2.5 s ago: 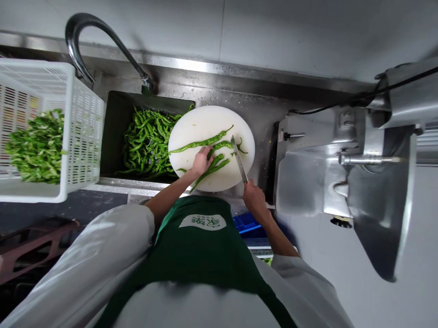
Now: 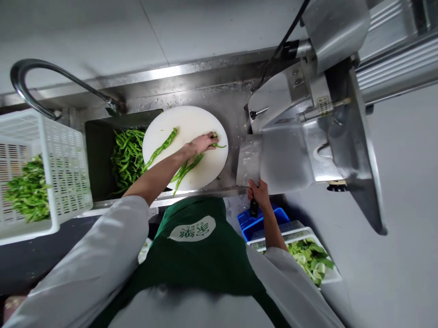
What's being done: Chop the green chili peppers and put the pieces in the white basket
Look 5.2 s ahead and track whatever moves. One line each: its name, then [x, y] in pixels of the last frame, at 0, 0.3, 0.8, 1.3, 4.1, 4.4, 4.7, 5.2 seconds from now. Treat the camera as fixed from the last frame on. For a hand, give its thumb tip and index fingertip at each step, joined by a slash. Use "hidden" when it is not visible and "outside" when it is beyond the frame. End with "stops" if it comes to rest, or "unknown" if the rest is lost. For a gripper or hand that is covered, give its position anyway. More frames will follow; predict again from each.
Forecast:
steel cleaver: [250, 166] [247, 166] [216, 154] [213, 159] [214, 154] stops
curly green chili pepper: hidden hidden hidden hidden [103, 158] [90, 159] [73, 154] [75, 153]
bunch of chili stem ends: [215, 140] [202, 126] [107, 241] hidden hidden hidden hidden hidden
left hand: [215, 149]/[218, 146] [210, 131]/[208, 125] [113, 228]/[115, 232] [100, 248]/[98, 245] [103, 170]/[98, 166] [92, 156]/[93, 154] [84, 155]/[82, 153] [72, 157]/[72, 161]
right hand: [249, 180]/[254, 184] [246, 183]/[247, 187] [222, 180]/[227, 169] [216, 178]/[221, 178] [217, 172]/[219, 178] stops

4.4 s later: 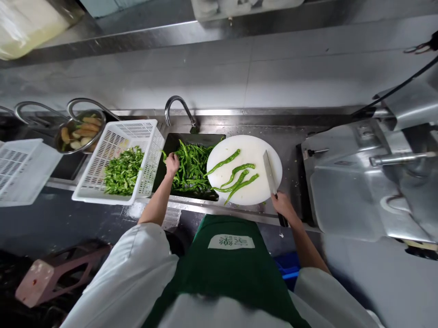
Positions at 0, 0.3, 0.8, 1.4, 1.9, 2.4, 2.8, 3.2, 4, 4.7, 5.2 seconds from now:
steel cleaver: [270, 176] [271, 176] [271, 176] [271, 175] [276, 172] [270, 162] [270, 159] [267, 157] [280, 168] [275, 172] [275, 172]
curly green chili pepper: [168, 157] [161, 150] [163, 149] [188, 154] [248, 183] [260, 187] [261, 182] [252, 174] [231, 154] [223, 164] [223, 164]
left hand: [179, 154]/[178, 153] [174, 152]/[173, 151] [169, 151]/[167, 154] [196, 150]/[192, 150] [249, 173]/[244, 166] [263, 178]/[255, 175] [263, 166]/[255, 167] [252, 159]/[250, 160] [239, 155]/[240, 155] [179, 205]/[178, 207] [178, 198]/[179, 197]
right hand: [272, 194]/[271, 198] [273, 194]/[272, 199] [273, 194]/[272, 198] [273, 194]/[273, 198] [277, 189]/[275, 195] [269, 181]/[266, 185] [268, 175]/[265, 179] [268, 170]/[264, 174] [282, 187]/[281, 192] [279, 188]/[279, 195] [279, 190]/[280, 193]

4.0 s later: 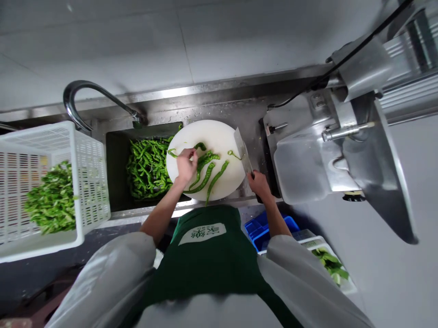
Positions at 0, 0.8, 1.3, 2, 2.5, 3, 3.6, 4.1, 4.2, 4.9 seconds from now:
steel cleaver: [244, 154] [240, 159] [240, 159] [237, 158] [232, 158] [224, 166] [230, 167] [240, 169] stops
bent green chili pepper: [200, 169] [200, 169] [200, 169] [200, 169] [202, 168] [202, 175] [202, 177] [203, 178] [203, 179] [209, 172]
slender green chili pepper: [216, 179] [216, 179] [216, 179] [216, 179] [216, 179] [213, 181] [211, 182] [213, 187] stops
curly green chili pepper: [188, 152] [182, 167] [182, 167] [181, 139] [184, 145] stops
left hand: [197, 152]/[199, 151] [145, 224]/[144, 226] [141, 216]/[143, 215] [185, 137]/[186, 131] [211, 175]/[210, 173] [220, 180]/[214, 163] [214, 174]/[211, 162] [221, 169]/[215, 157] [221, 169]/[215, 157] [220, 180]/[220, 175]
right hand: [248, 174]/[249, 177] [246, 175]/[247, 181] [246, 177]/[248, 179] [244, 177]/[244, 178] [238, 180]/[240, 181] [234, 188]/[237, 189] [238, 188]/[238, 189] [243, 183]/[244, 190] stops

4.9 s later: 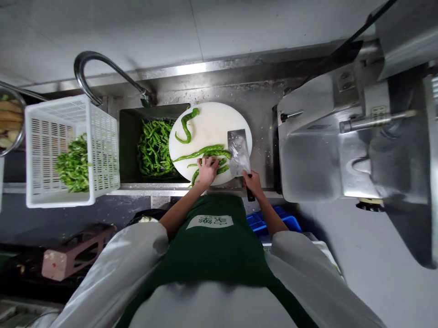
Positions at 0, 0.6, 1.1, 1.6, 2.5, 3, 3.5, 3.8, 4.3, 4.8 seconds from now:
steel cleaver: [240, 155] [232, 154] [241, 156] [240, 157] [232, 153] [228, 157] [226, 161] [225, 164] [225, 166] [224, 168]
bent green chili pepper: [208, 157] [207, 158] [198, 157] [200, 157] [200, 155] [201, 158] [204, 158] [206, 159] [210, 159] [211, 162]
short green chili pepper: [210, 165] [213, 164] [206, 161] [208, 162] [207, 160] [207, 163] [212, 168] [214, 168] [216, 169] [217, 172]
slender green chili pepper: [211, 172] [217, 168] [212, 165] [213, 164] [213, 164] [213, 168] [217, 173] [219, 174] [219, 176] [220, 179]
left hand: [218, 166]/[219, 161] [220, 171]/[227, 165] [215, 149]/[212, 139] [222, 150]/[217, 137] [221, 152]/[216, 139] [218, 156]/[210, 143] [217, 160]/[206, 147] [218, 160]/[207, 146] [204, 162]/[200, 151] [204, 158]/[201, 147]
right hand: [241, 169]/[243, 176] [242, 179]/[242, 173] [247, 172]/[249, 177] [244, 173]/[248, 177] [235, 173]/[239, 177] [235, 175]/[239, 178] unknown

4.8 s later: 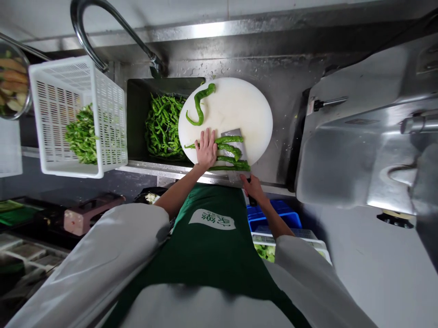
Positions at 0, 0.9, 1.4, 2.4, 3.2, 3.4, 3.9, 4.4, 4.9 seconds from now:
steel cleaver: [235, 157] [236, 151] [230, 156] [220, 154] [215, 150] [213, 148] [221, 141] [229, 147] [239, 140]
long green chili pepper: [214, 141] [222, 135] [222, 137] [223, 136] [222, 137] [223, 136] [221, 132] [214, 128] [219, 119]
bent green chili pepper: [222, 148] [228, 142] [226, 144] [229, 146] [229, 146] [230, 145] [229, 140] [227, 130] [232, 121]
short green chili pepper: [227, 159] [230, 153] [228, 155] [231, 155] [233, 155] [233, 153] [230, 145] [229, 124] [229, 124]
slender green chili pepper: [229, 168] [232, 161] [227, 165] [225, 164] [223, 163] [224, 159] [224, 154] [232, 132] [232, 132]
left hand: [215, 143]/[213, 130] [226, 146]/[218, 130] [217, 146]/[211, 128] [211, 143]/[208, 127] [207, 143]/[205, 127] [206, 143]/[206, 128] [204, 142]/[205, 127] [218, 128]/[229, 122] [211, 127]/[215, 123]
right hand: [238, 173]/[243, 180] [240, 171]/[242, 180] [228, 174]/[230, 181] [217, 171]/[222, 180] [211, 167]/[211, 176] [208, 163]/[208, 172] [220, 160]/[221, 167] [230, 159]/[231, 167] [241, 159]/[241, 165]

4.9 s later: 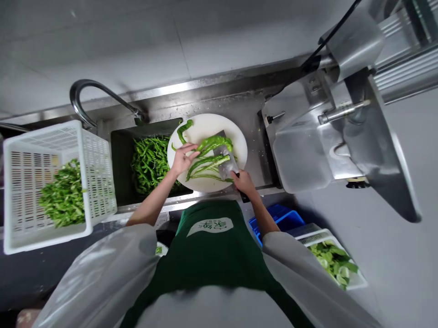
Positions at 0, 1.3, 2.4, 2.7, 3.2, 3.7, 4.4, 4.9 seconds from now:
steel cleaver: [224, 158] [242, 175] [245, 180] [242, 180] [238, 176] [236, 174] [238, 180] [229, 176]
bent green chili pepper: [214, 145] [222, 138] stops
curly green chili pepper: [181, 134] [186, 138] [213, 171] [213, 172] [212, 171] [208, 169] [211, 176] [211, 173]
left hand: [200, 152]/[202, 149] [188, 146]/[184, 137] [224, 172]/[225, 169] [224, 171]/[225, 170] [222, 169]/[222, 167] [218, 167]/[218, 171] [215, 175]/[217, 176] [216, 177]/[217, 177]
right hand: [231, 172]/[232, 178] [253, 192]/[258, 200] [248, 192]/[251, 201] [244, 191]/[249, 198] [243, 191]/[249, 200] [244, 191]/[251, 198] [242, 192]/[249, 199] [237, 193]/[243, 200]

